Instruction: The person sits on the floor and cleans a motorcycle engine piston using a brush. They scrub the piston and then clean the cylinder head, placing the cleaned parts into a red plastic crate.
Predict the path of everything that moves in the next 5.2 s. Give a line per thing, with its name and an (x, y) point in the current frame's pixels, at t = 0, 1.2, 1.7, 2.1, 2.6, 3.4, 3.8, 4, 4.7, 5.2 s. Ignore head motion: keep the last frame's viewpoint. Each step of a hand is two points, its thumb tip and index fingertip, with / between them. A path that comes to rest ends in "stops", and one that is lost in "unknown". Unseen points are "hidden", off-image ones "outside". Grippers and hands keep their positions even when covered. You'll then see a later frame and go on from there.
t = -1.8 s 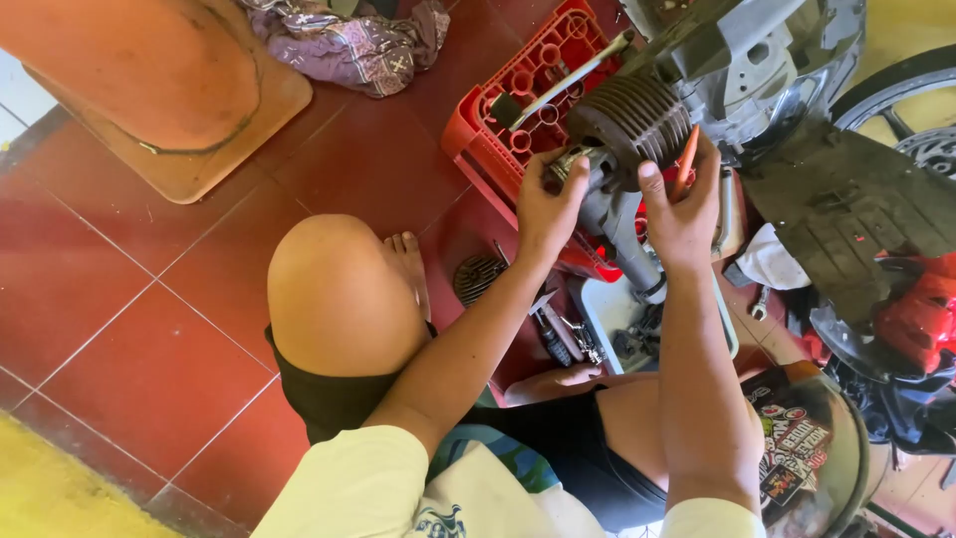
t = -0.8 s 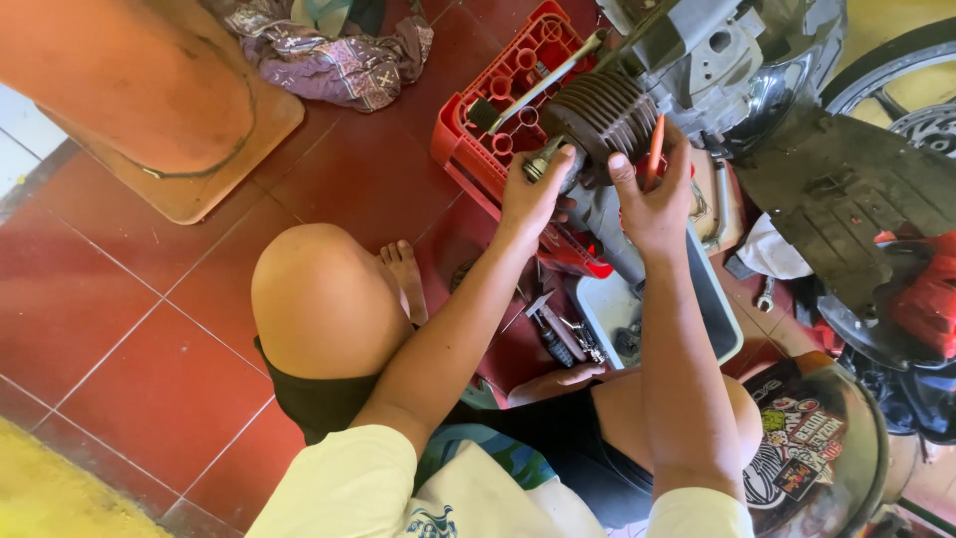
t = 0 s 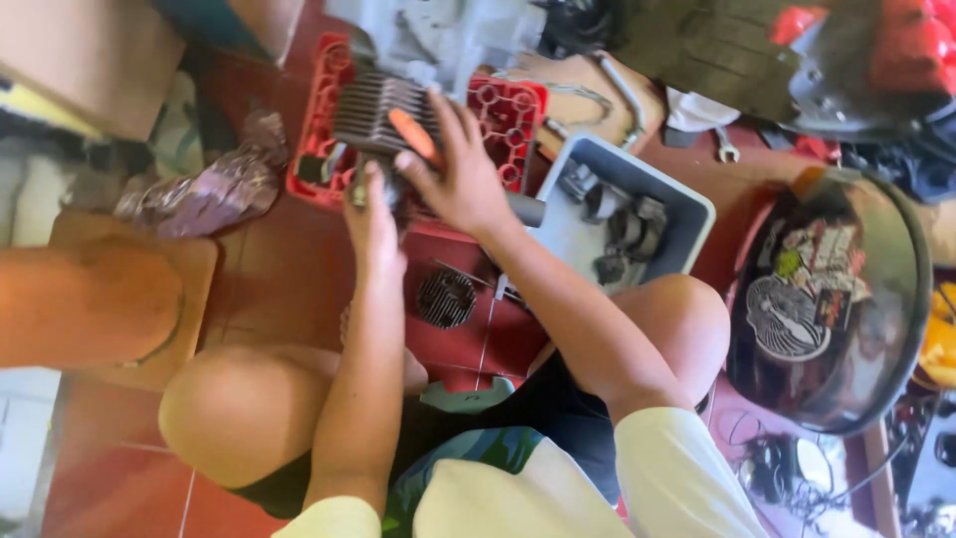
metal engine piston: (379, 188) (548, 255) (494, 223) (407, 208) (358, 209) (260, 222) (315, 203) (307, 182) (318, 195) (232, 197)
orange-handled brush: (417, 138) (484, 338) (517, 269) (561, 158) (491, 194) (370, 210) (380, 209) (377, 214) (368, 213) (381, 217)
left hand: (370, 166)/(371, 170) (541, 232)/(545, 238) (487, 216)/(487, 209) (375, 186)/(404, 183) (338, 194)/(350, 203) (216, 209)/(249, 208) (279, 175)/(309, 188) (275, 162)/(301, 171) (289, 173)/(310, 183) (187, 189)/(219, 193)
right hand: (400, 159)/(436, 92) (504, 338)/(509, 327) (520, 277)/(524, 269) (544, 155)/(540, 173) (468, 195)/(469, 191) (354, 207)/(352, 174) (362, 212)/(348, 194) (365, 223)/(354, 205) (345, 217)/(352, 214) (362, 225)/(367, 222)

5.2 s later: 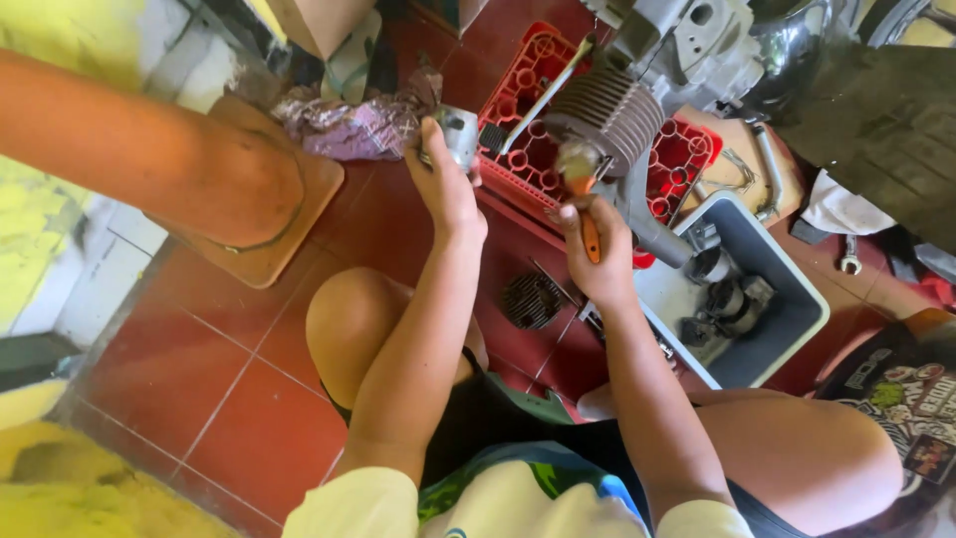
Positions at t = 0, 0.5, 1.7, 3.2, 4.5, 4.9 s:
metal engine piston: (454, 139) (480, 147) (516, 154) (526, 154) (531, 166) (520, 167)
orange-handled brush: (584, 206) (569, 199) (579, 189) (552, 189) (583, 158) (544, 211)
left hand: (430, 118)/(438, 130) (459, 122)/(463, 137) (500, 127)/(499, 138) (511, 124)/(516, 138) (514, 132)/(522, 149) (501, 142)/(510, 152)
right hand: (565, 207)/(564, 206) (547, 202)/(548, 201) (565, 185)/(556, 190) (545, 179)/(582, 146) (591, 162)/(576, 152) (558, 197)/(539, 209)

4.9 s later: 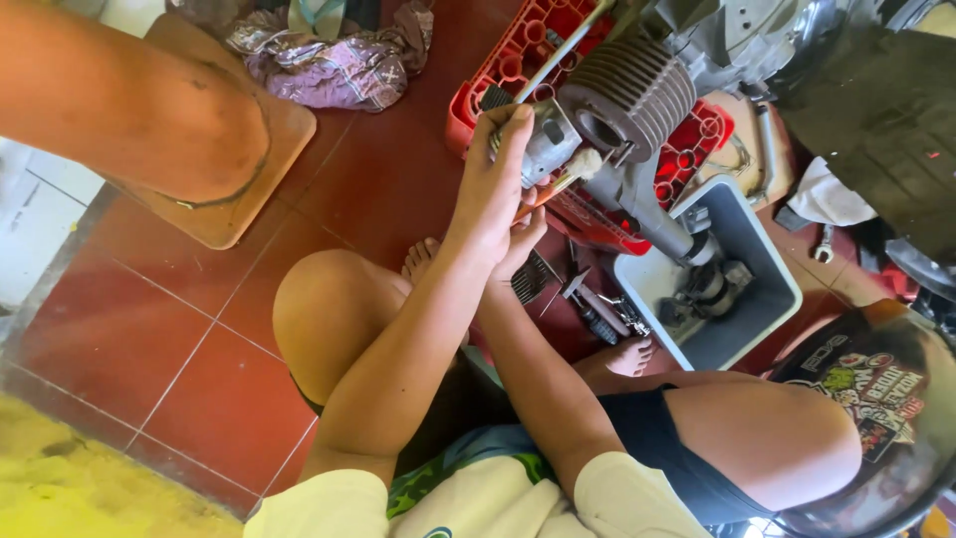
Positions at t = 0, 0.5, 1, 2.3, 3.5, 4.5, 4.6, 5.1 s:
metal engine piston: (544, 142) (553, 145) (533, 140) (523, 150) (527, 146) (557, 154) (557, 151) (558, 136)
orange-handled brush: (553, 187) (589, 122) (537, 197) (574, 138) (602, 172) (603, 164) (588, 204) (708, 238)
left hand: (526, 111)/(531, 122) (536, 113)/(539, 121) (504, 111)/(517, 119) (496, 113)/(506, 127) (500, 113)/(510, 115) (553, 128)/(546, 123) (550, 132)/(542, 121) (563, 147)/(534, 135)
right hand: (569, 172)/(548, 185) (605, 125)/(558, 148) (532, 223)/(492, 212) (573, 145)/(555, 139) (599, 188)/(617, 164) (591, 191)/(605, 160) (587, 221)/(586, 200) (724, 265)/(717, 240)

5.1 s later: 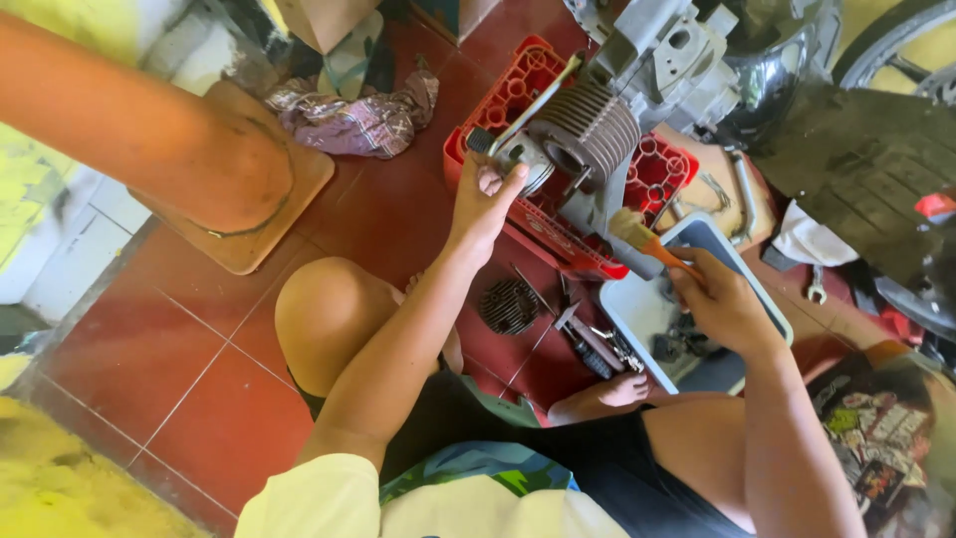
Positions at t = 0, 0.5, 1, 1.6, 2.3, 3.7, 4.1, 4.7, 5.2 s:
metal engine piston: (521, 163) (549, 177) (549, 173) (549, 171) (587, 214) (541, 134) (516, 170) (529, 181) (545, 183)
orange-handled brush: (659, 251) (732, 224) (683, 209) (661, 199) (726, 217) (660, 236) (613, 229) (606, 247) (610, 255)
left hand: (525, 171)/(503, 164) (557, 183)/(533, 164) (566, 182)/(525, 162) (567, 180)/(529, 162) (583, 202)/(580, 185) (546, 137)/(506, 93) (526, 153)/(498, 149) (520, 159)/(512, 172) (556, 176)/(528, 173)
right hand: (674, 273)/(669, 253) (748, 258)/(744, 231) (696, 236)/(697, 216) (673, 223)/(673, 204) (741, 248)/(736, 224) (649, 227)/(657, 237) (592, 234)/(616, 206) (600, 258)/(627, 232) (606, 266)/(631, 237)

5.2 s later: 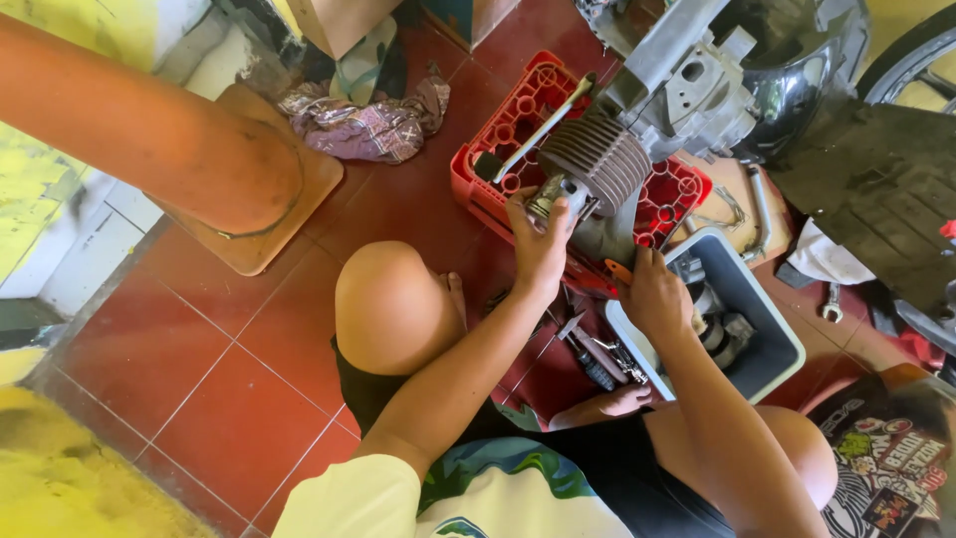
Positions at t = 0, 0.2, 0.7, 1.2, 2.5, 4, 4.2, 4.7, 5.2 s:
metal engine piston: (554, 202) (556, 199) (556, 204) (555, 205) (565, 209) (550, 212) (542, 221) (575, 295) (628, 260)
orange-handled brush: (620, 272) (619, 272) (622, 272) (623, 272) (620, 273) (625, 276) (635, 278) (678, 294) (773, 320)
left hand: (565, 195)/(537, 190) (568, 199)/(537, 190) (563, 204)/(532, 196) (561, 204)/(534, 199) (548, 190)/(540, 189) (531, 190)/(536, 193) (503, 194)/(539, 199) (533, 230)/(597, 278) (620, 239)/(630, 233)
right hand: (615, 283)/(642, 255) (616, 282)/(642, 255) (616, 282)/(641, 254) (619, 282)/(643, 254) (617, 280)/(643, 255) (614, 286)/(642, 250) (624, 289)/(641, 247) (648, 277)/(649, 258) (845, 328)/(784, 306)

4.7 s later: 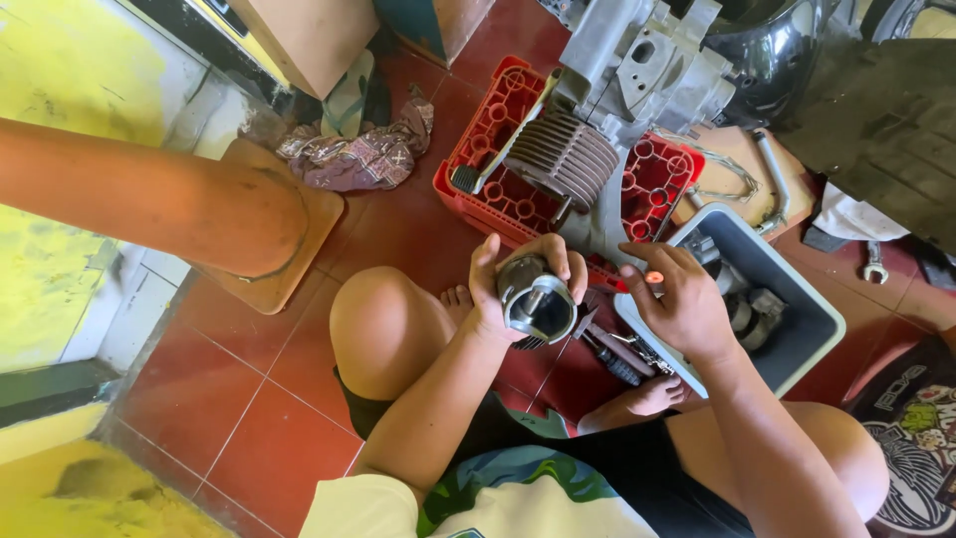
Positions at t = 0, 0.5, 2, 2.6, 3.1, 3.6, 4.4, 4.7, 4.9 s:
metal engine piston: (535, 299) (587, 256) (570, 289) (573, 297) (567, 282) (585, 287) (557, 277) (570, 288) (574, 293)
orange-handled brush: (654, 281) (751, 297) (644, 312) (648, 321) (638, 339) (676, 343) (624, 337) (669, 319) (645, 351)
left hand: (484, 241)/(556, 278) (572, 237)/(587, 228) (564, 245)/(589, 260) (579, 253)/(607, 277) (561, 238)/(591, 257) (563, 250)/(599, 262) (529, 239)/(566, 254) (535, 241)/(579, 259) (582, 241)/(605, 286)
right hand: (621, 268)/(620, 249) (824, 298)/(763, 280) (645, 302)/(641, 313) (646, 308)/(645, 323) (614, 337)/(620, 340) (651, 327)/(658, 347) (603, 352)/(626, 355) (668, 304)/(660, 324) (614, 337)/(638, 347)

